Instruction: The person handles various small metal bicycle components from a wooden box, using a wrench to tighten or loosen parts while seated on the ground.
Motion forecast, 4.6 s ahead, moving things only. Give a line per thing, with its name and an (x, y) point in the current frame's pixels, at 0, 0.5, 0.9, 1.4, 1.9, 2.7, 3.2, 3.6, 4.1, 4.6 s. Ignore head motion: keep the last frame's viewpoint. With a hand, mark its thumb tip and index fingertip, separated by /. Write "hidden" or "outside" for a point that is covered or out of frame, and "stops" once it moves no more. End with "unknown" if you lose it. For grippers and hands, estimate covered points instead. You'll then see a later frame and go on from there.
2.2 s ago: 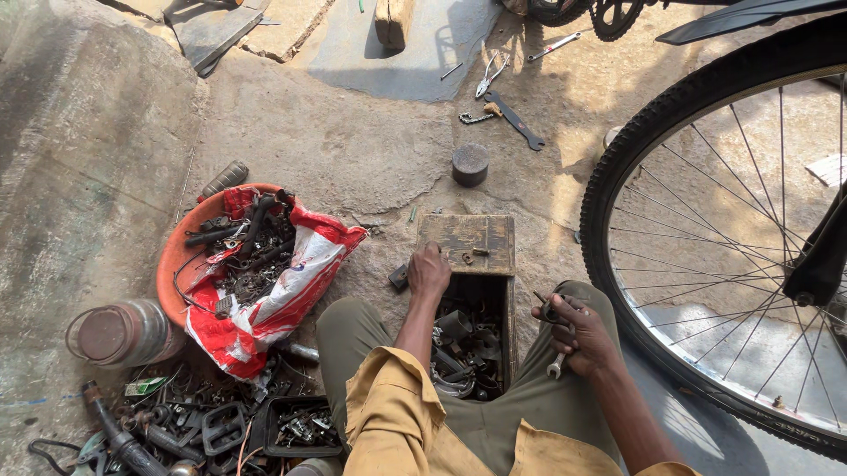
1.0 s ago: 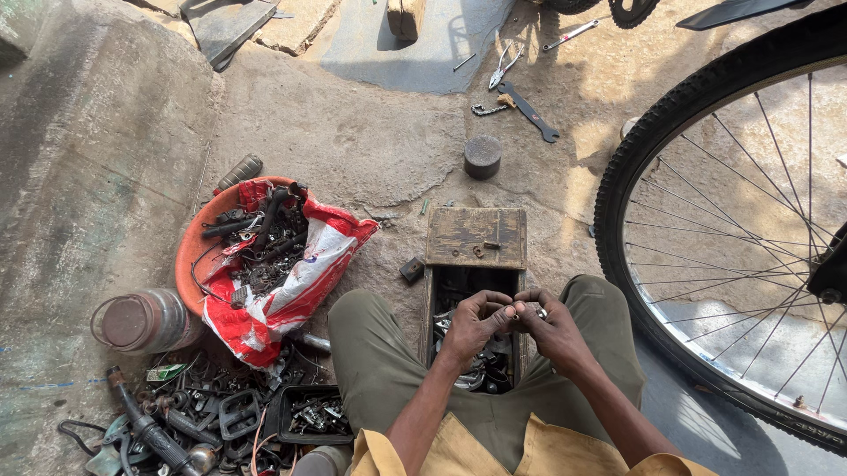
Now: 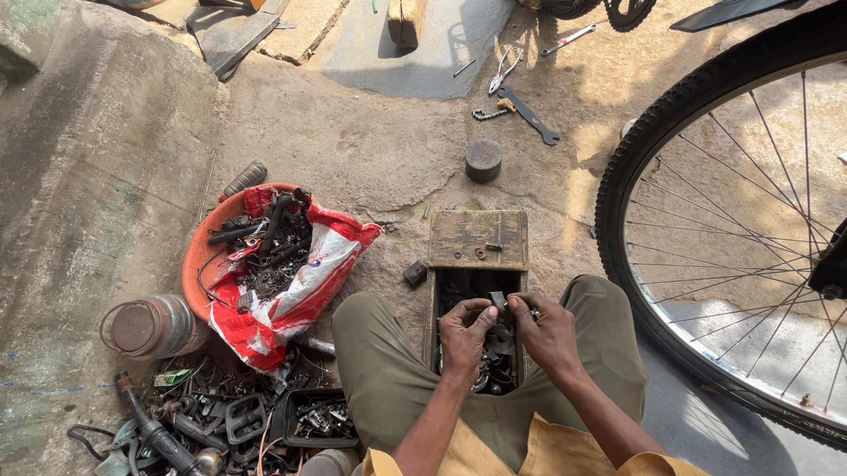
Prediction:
small silver open-end wrench: hidden hidden hidden hidden hidden hidden hidden (522, 358) (550, 293) hidden
small dark rubber tube scrap: (499, 301) (496, 305) (501, 303) (497, 300) (493, 301) (484, 301) (487, 301) (492, 311) (572, 241) (619, 213)
left hand: (494, 310)/(490, 303) (494, 316)/(496, 305) (500, 317)/(502, 303) (496, 315)/(498, 300) (497, 318)/(497, 308) (491, 313)/(490, 304) (488, 311)/(490, 298) (488, 324)/(490, 324) (493, 330)/(492, 346) (485, 321)/(493, 334)
right hand: (513, 301)/(514, 296) (515, 307)/(513, 299) (512, 307)/(509, 306) (510, 305)/(507, 296) (509, 307)/(508, 298) (500, 308)/(496, 305) (516, 290)/(507, 300) (510, 305)/(510, 317) (566, 250)/(554, 251) (540, 251)/(541, 251)

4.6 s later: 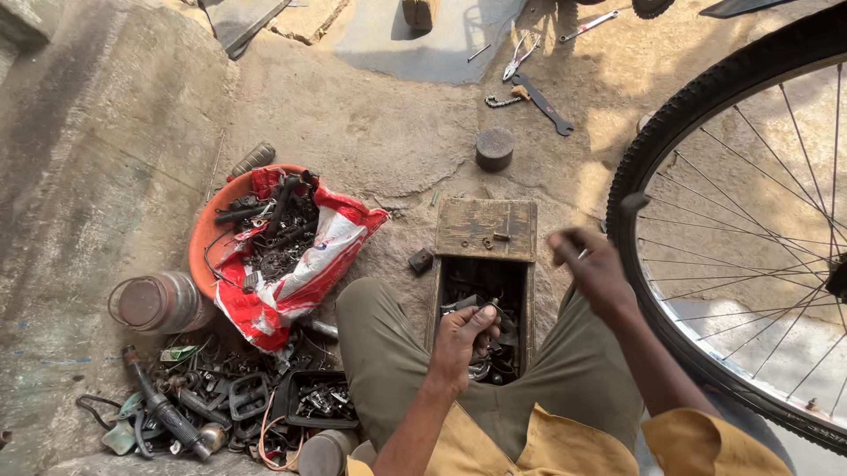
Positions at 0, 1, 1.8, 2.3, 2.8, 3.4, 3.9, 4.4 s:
metal valve stem: (491, 305) (449, 294) (480, 299) (490, 308) (489, 312) (488, 308) (486, 306) (504, 311)
left hand: (491, 310)/(499, 323) (442, 296)/(455, 304) (471, 299)/(484, 312) (481, 308)/(486, 326) (482, 311)/(484, 329) (484, 307)/(492, 318) (484, 308)/(491, 314) (502, 323)/(506, 318)
right hand: (550, 241)/(551, 241) (538, 276)/(542, 269) (496, 305)/(505, 306) (501, 306)/(506, 306) (500, 316)/(492, 305) (498, 315)/(491, 301) (495, 315)/(488, 302) (499, 291)/(506, 309)

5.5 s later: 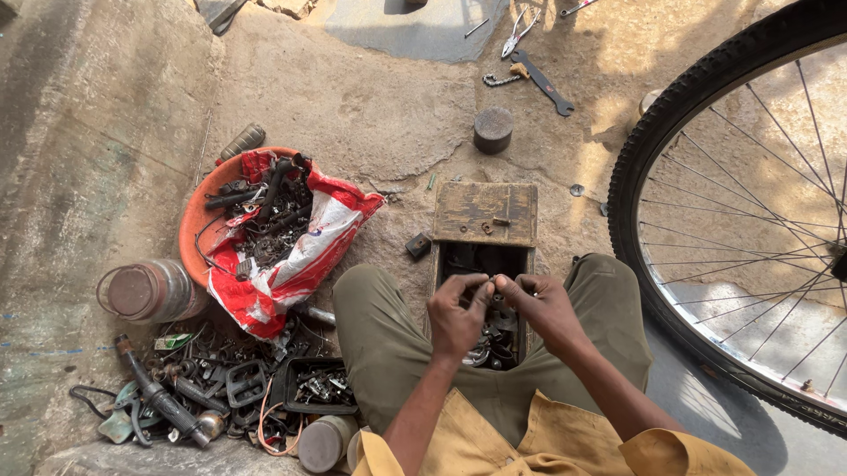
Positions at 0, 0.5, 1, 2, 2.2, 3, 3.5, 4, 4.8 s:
small silver open-end wrench: hidden (621, 368) (612, 370) (608, 361) stops
metal valve stem: (491, 282) (469, 225) (481, 213) hidden hidden hidden hidden hidden hidden
short brass valve sleeve: (502, 221) (502, 221) (502, 221) (502, 221) (502, 221) (501, 220) (486, 243) hidden hidden
left hand: (493, 284)/(485, 280) (468, 226)/(464, 220) (480, 217)/(479, 209) (510, 223)/(502, 202) (502, 225)/(503, 204) (489, 227)/(499, 220) (483, 258)/(481, 247) (479, 292)/(473, 261) (472, 249)/(461, 239)
right hand: (502, 279)/(506, 304) (645, 298)/(625, 313) (623, 300)/(609, 315) (616, 295)/(605, 309) (613, 293)/(603, 306) stops

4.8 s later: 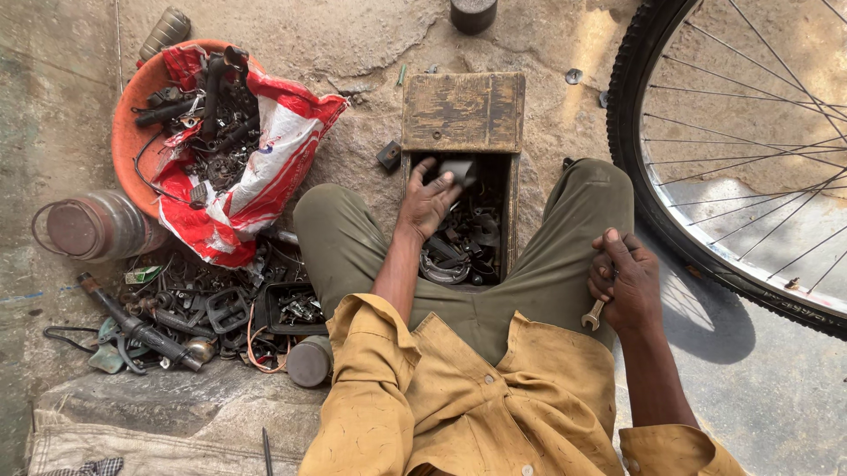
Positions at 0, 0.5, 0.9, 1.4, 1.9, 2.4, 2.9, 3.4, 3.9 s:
metal bicycle lever part: hidden hidden hidden hidden hidden hidden hidden (451, 194) (476, 177)
left hand: (449, 178)/(436, 162) (485, 236)/(489, 215) (477, 212)/(477, 208) (386, 127)/(364, 62) (468, 261)/(470, 249) (442, 180)/(433, 184) (466, 272)/(477, 254) (442, 184)/(443, 165) (458, 217)/(459, 165)

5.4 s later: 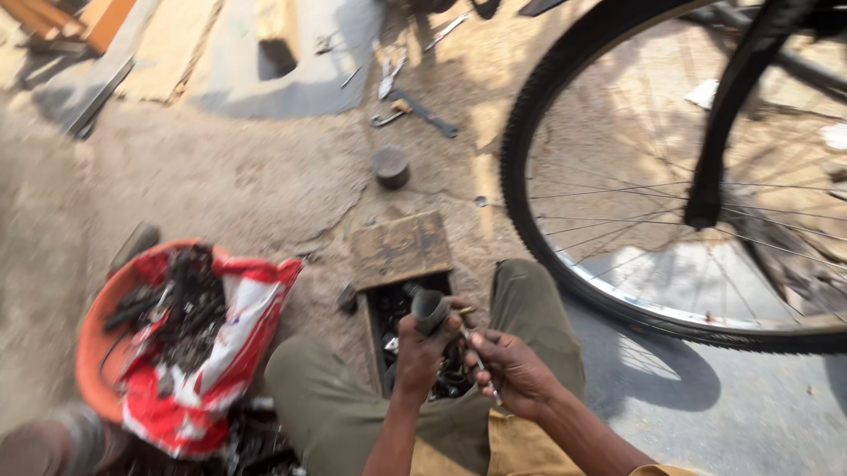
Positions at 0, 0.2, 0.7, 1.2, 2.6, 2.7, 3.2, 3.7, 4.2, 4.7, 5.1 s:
small silver open-end wrench: (484, 368) (480, 361) (489, 356) (488, 357) (489, 350) (485, 349) (486, 365) (442, 325) (482, 313) (465, 322) (442, 330)
inner tube section with valve: (430, 313) (431, 315) (444, 315) (433, 308) (444, 318) (445, 318) (464, 359) (401, 299) (451, 320) (425, 322) (410, 308)
left hand: (459, 318)/(464, 305) (463, 320)/(461, 299) (469, 321)/(474, 300) (451, 312)/(465, 298) (460, 326)/(474, 312) (461, 323)/(476, 315) (467, 367)/(465, 371) (402, 288)/(422, 290) (463, 322)/(470, 339) (427, 323)/(444, 339) (408, 295)/(432, 292)
right hand: (476, 336)/(473, 343) (477, 334)/(475, 339) (488, 328)/(484, 336) (485, 333)/(473, 353) (493, 341)/(494, 375) (493, 340)/(496, 380) (491, 377)/(506, 363) (440, 362)/(436, 340) (486, 310)/(476, 309) (485, 307)/(477, 305) (456, 344)/(444, 358)

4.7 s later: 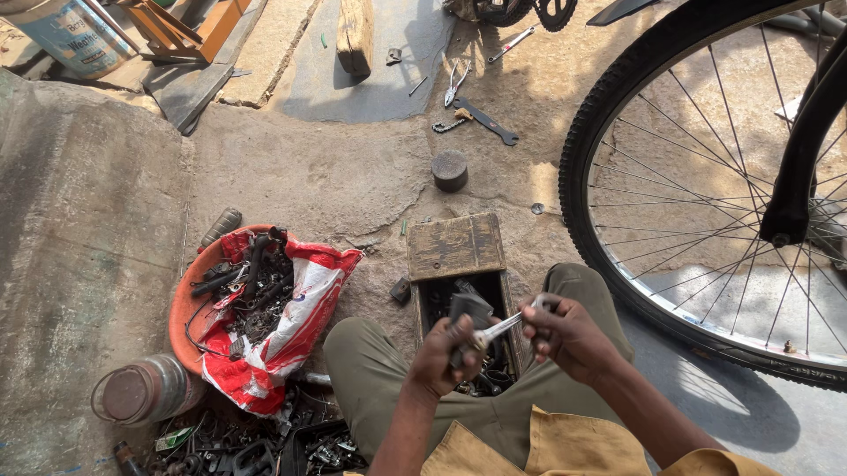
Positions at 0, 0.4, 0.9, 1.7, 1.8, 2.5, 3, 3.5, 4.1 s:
small silver open-end wrench: (508, 323) (485, 326) (506, 323) (487, 328) (485, 327) (497, 329) (516, 332) (517, 326) (518, 320)
inner tube section with valve: (468, 319) (455, 304) (469, 309) (458, 309) (447, 305) (482, 343) (489, 335) (472, 331) (496, 317)
left hand: (470, 319)/(486, 338) (454, 291)/(478, 291) (483, 309)/(487, 301) (457, 297)/(475, 292) (441, 298)/(466, 290) (495, 340)/(500, 333) (520, 349)/(515, 333) (492, 341)/(494, 330) (485, 325)/(486, 315)
right hand: (529, 309)/(521, 308) (497, 340)/(485, 354) (501, 338)/(490, 329) (499, 353)/(485, 357) (509, 343)/(499, 333) (497, 312)/(500, 325) (527, 291)/(521, 305) (508, 309)/(489, 341) (488, 329)/(494, 326)

